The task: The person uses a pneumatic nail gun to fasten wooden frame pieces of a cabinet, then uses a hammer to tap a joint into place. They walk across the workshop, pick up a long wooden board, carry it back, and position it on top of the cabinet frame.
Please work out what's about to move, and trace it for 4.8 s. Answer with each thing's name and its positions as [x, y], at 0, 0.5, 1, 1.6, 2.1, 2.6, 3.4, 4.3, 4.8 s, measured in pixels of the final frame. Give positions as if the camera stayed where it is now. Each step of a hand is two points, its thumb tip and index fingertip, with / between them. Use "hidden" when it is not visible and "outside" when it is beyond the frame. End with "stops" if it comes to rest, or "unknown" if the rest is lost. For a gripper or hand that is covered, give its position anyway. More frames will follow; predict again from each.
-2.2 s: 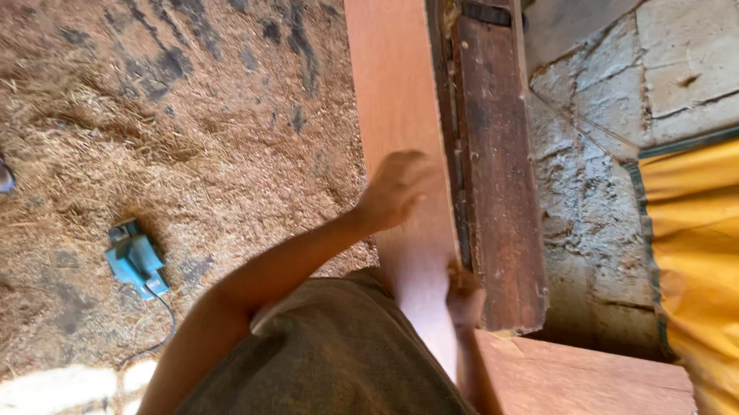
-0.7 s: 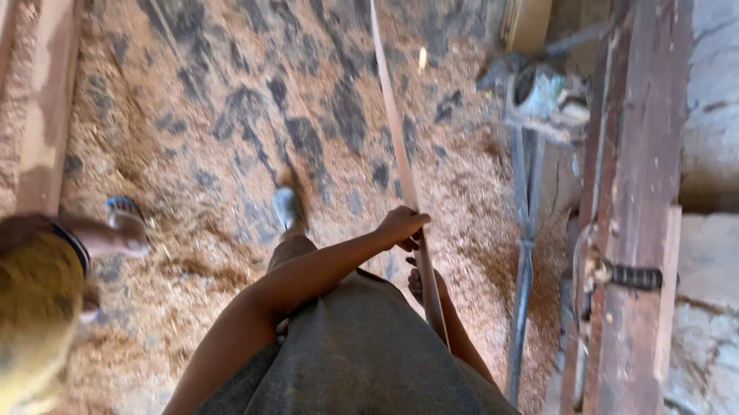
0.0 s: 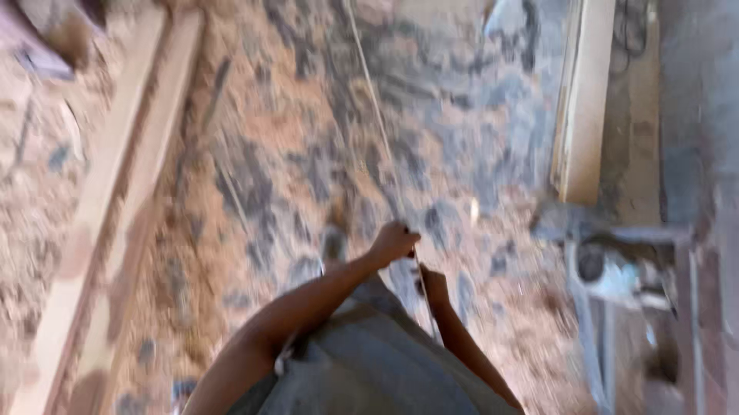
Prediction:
long thin plywood board: [393, 173] [346, 13] outside outside outside outside outside outside outside
left hand: [417, 236]/[409, 246] [368, 44]/[365, 57] outside outside outside outside outside outside outside
right hand: [417, 261]/[409, 268] [384, 94]/[381, 114] outside outside outside outside outside outside outside

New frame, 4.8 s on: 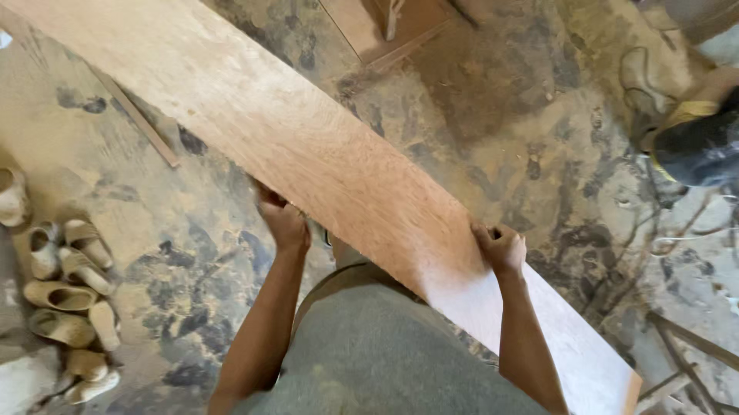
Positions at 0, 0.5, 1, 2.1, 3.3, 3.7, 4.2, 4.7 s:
long thin plywood board: [289, 133] outside outside outside outside outside outside outside
left hand: [296, 189]/[264, 173] [292, 7]/[310, 6] outside outside outside outside outside outside
right hand: [474, 223]/[495, 239] [456, 90]/[473, 110] outside/[459, 1] outside outside [498, 16]/[479, 33] outside [505, 16]/[494, 24]

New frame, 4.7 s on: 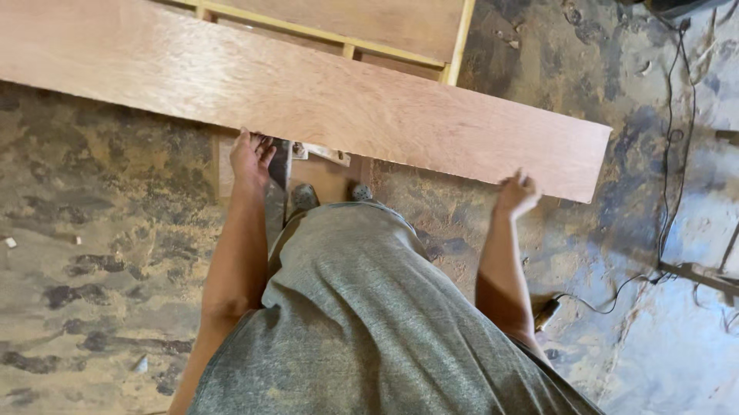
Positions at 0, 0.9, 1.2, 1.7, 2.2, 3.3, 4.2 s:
long thin plywood board: [214, 71] [176, 91] [205, 101] [203, 116] [140, 118] [140, 122] [171, 73]
left hand: [241, 120]/[252, 120] [244, 138]/[234, 130] [259, 152]/[256, 146] [259, 162]/[258, 165] [206, 175]/[204, 179] [158, 171]/[163, 182] [85, 101]/[77, 96]
right hand: [520, 165]/[514, 179] [543, 189]/[578, 205] [553, 196]/[591, 211] [548, 203]/[588, 218] [503, 197]/[539, 209] [467, 178]/[493, 178] [453, 154]/[464, 151]

